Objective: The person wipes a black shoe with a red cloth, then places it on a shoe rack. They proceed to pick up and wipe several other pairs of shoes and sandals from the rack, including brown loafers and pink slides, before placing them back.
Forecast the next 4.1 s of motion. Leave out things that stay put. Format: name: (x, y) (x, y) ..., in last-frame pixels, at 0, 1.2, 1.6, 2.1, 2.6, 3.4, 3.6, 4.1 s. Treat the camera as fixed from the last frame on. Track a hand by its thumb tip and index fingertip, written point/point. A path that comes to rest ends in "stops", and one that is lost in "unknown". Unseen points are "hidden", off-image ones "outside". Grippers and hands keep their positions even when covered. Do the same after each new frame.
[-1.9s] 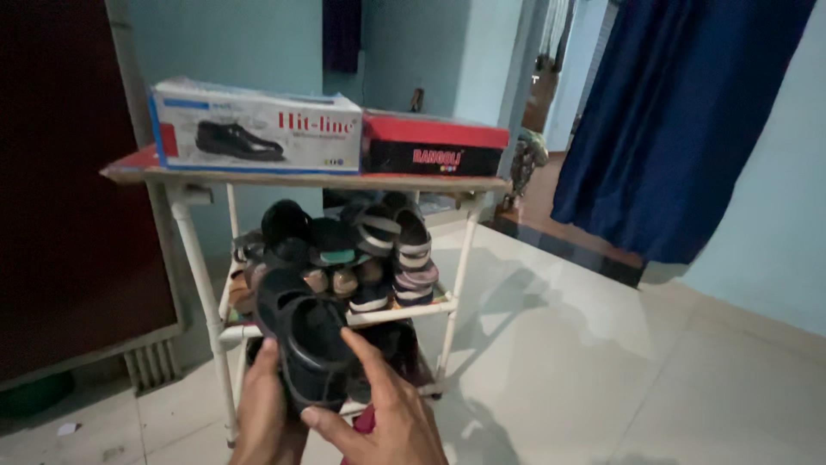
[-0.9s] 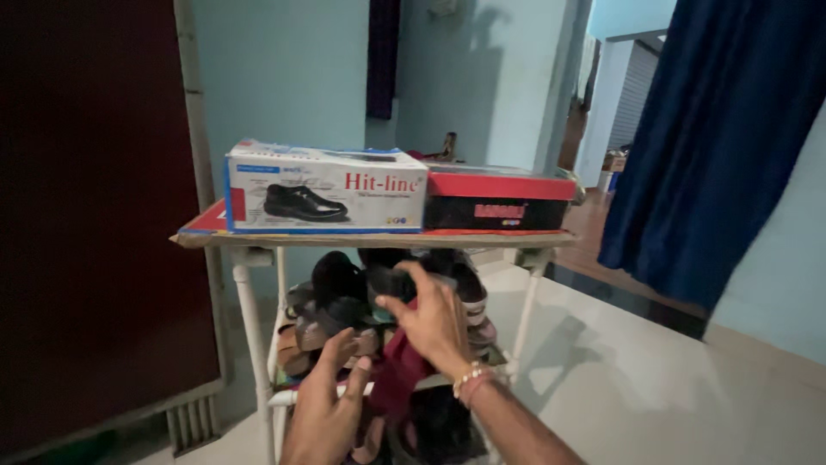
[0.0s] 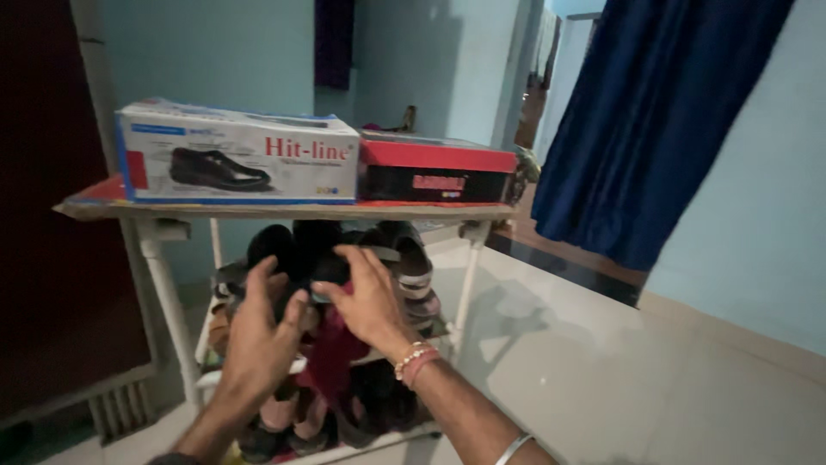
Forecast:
red cloth: (330, 359) (382, 431) outside outside outside outside outside outside
left hand: (299, 296)/(267, 260) (346, 443)/(349, 439) (358, 461)/(352, 444) outside/(373, 455) outside outside outside outside
right hand: (316, 283)/(338, 248) (374, 445)/(361, 435) outside/(379, 458) outside/(411, 438) outside outside outside outside

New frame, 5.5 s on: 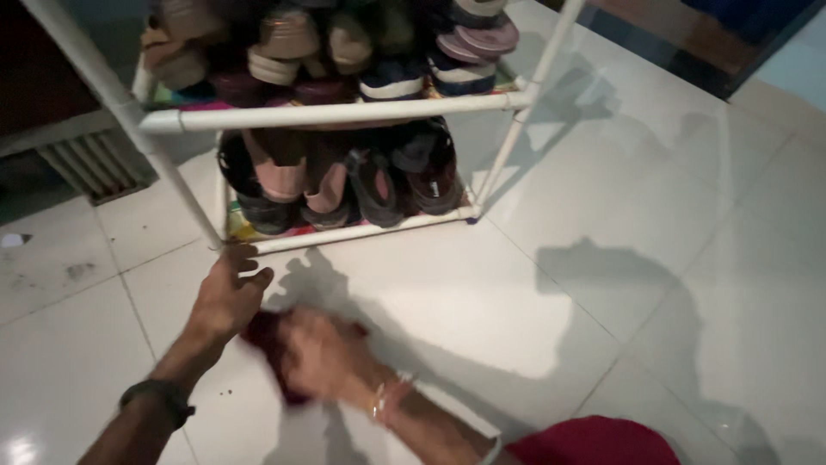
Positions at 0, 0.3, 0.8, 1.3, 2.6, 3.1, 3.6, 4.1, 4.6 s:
red cloth: (277, 349) (286, 314) (358, 275) (424, 244) (337, 229) (372, 253) (390, 307) (439, 344) (481, 313)
left hand: (268, 272)/(252, 248) (264, 273)/(250, 252) (282, 266)/(266, 242) (325, 251)/(306, 224) (251, 264)/(235, 238) (304, 274)/(291, 249) (376, 275)/(361, 249) (416, 262)/(404, 233) (429, 260)/(414, 233)
right hand: (293, 358)/(293, 341) (299, 339)/(276, 312) (359, 285)/(354, 273) (416, 266)/(414, 250) (383, 244)/(358, 225) (399, 290)/(383, 275) (414, 334)/(400, 325) (458, 380)/(438, 369) (492, 319)/(470, 311)

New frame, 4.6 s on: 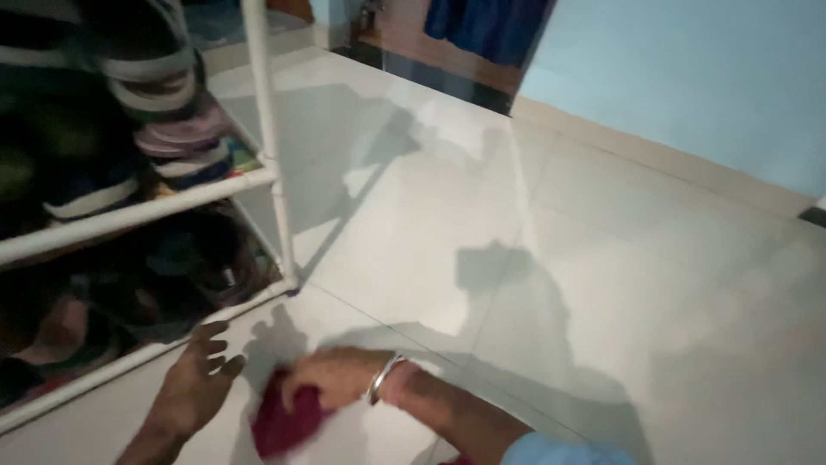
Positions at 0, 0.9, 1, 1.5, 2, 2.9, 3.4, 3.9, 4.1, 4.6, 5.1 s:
red cloth: (284, 416) (114, 398) (49, 447) outside stops
left hand: (242, 357)/(221, 329) (111, 395)/(111, 355) (39, 440)/(49, 395) outside outside outside outside outside outside (64, 406)/(16, 331) (91, 395)/(49, 333)
right hand: (324, 401)/(298, 401) (130, 420)/(125, 378) (67, 462)/(64, 420) outside outside outside outside outside outside (88, 379)/(88, 312) (126, 342)/(131, 340)

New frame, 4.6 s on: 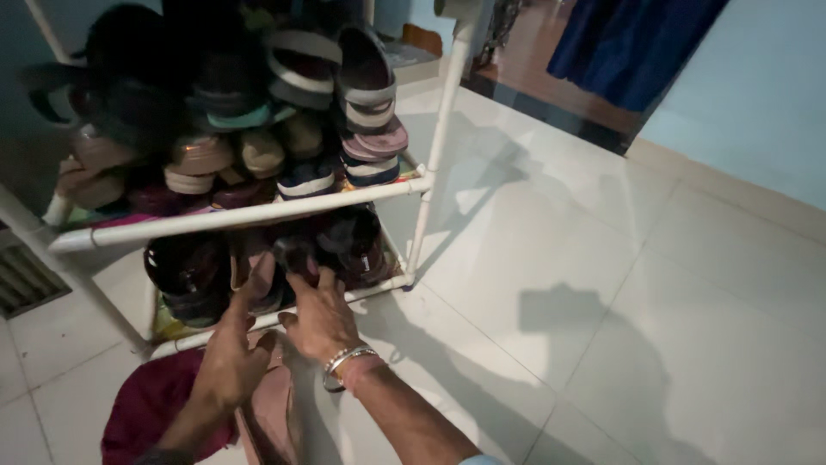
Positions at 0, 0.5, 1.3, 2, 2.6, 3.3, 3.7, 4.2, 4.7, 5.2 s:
pink flat shoe: (253, 267) (253, 267) (253, 267) (253, 267) (253, 267) (253, 267) (253, 267) (253, 267) (249, 250) (253, 267)
small black Mary Jane shoe: (299, 258) (297, 271) (327, 385) (329, 397) stops
small black Mary Jane shoe: (346, 234) (346, 234) (346, 234) (349, 233) (351, 233) (368, 305) (389, 371) stops
left hand: (273, 335)/(254, 275) (283, 333)/(263, 282) (321, 376)/(293, 328) (303, 279)/(283, 236) (310, 279)/(291, 240) (349, 336)/(318, 288) (348, 347)/(314, 290) (280, 320)/(252, 277) (214, 318)/(199, 261) (221, 315)/(201, 272)
right hand: (286, 320)/(292, 271) (307, 300)/(308, 299) (344, 455)/(351, 427) (324, 256)/(350, 206) (326, 254)/(338, 232) (388, 362)/(389, 342) (409, 423)/(416, 399) (323, 332)/(333, 299) (242, 294)/(240, 270) (262, 297)/(263, 303)

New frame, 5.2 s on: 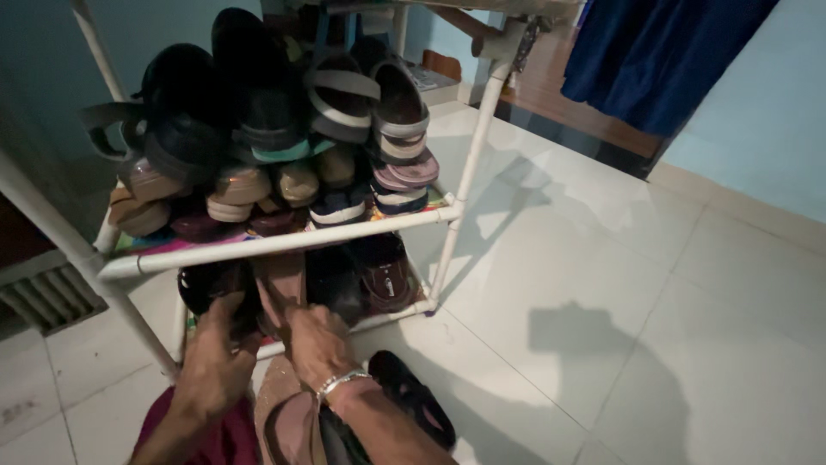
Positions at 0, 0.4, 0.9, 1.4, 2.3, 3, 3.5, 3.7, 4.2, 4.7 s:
pink flat shoe: (281, 291) (282, 320) (271, 410) stops
brown leather loafer: (386, 275) (386, 275) (386, 275) (386, 275) (387, 273) (438, 333) (442, 360) stops
left hand: (250, 340)/(233, 295) (267, 366)/(246, 323) (252, 397)/(226, 346) (277, 366)/(257, 307) (356, 331)/(349, 300) (385, 349)/(374, 313) (390, 357)/(383, 314) (378, 351)/(367, 304) (309, 333)/(291, 285) (287, 331)/(280, 288)
right hand: (290, 322)/(291, 328) (326, 395)/(324, 390) outside (326, 399)/(329, 362) (400, 317)/(395, 307) (469, 405)/(465, 390) (478, 420)/(479, 405) (448, 393)/(444, 366) (357, 371)/(355, 327) (333, 318)/(338, 280)

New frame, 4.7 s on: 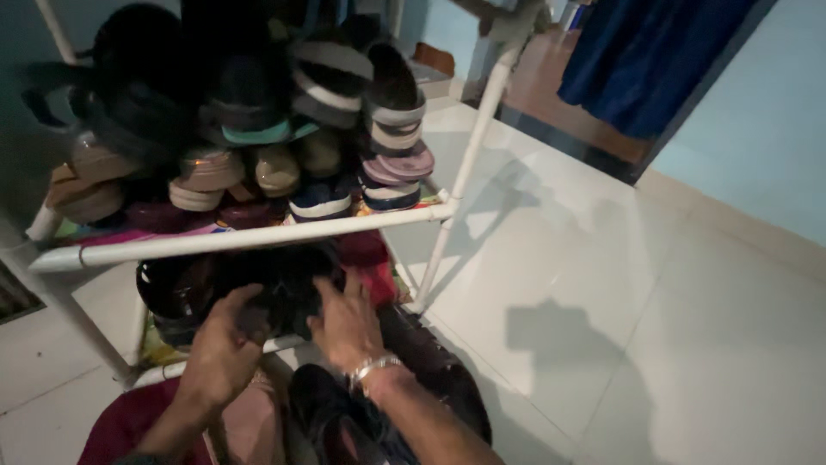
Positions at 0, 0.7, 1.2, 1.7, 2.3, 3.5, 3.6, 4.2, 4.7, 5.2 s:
black fisherman sandal: (303, 287) (305, 327) (300, 424) outside stops
black fisherman sandal: (245, 282) (245, 282) (245, 282) (245, 282) (245, 282) (240, 317) (224, 345) outside outside hidden
left hand: (260, 335)/(254, 288) (267, 341)/(255, 301) (282, 397)/(266, 345) (231, 399)/(213, 343) (204, 347)/(185, 305) (178, 348)/(161, 301) (166, 358)/(142, 308) (101, 433)/(76, 380) (148, 389)/(133, 334) (164, 359)/(150, 308)
right hand: (312, 321)/(318, 280) (320, 350)/(340, 312) outside/(334, 413) (295, 451)/(307, 403) (255, 337)/(270, 296) (247, 354)/(286, 301) (229, 382)/(275, 320) outside/(189, 447) (189, 410)/(189, 363) (178, 332)/(195, 283)

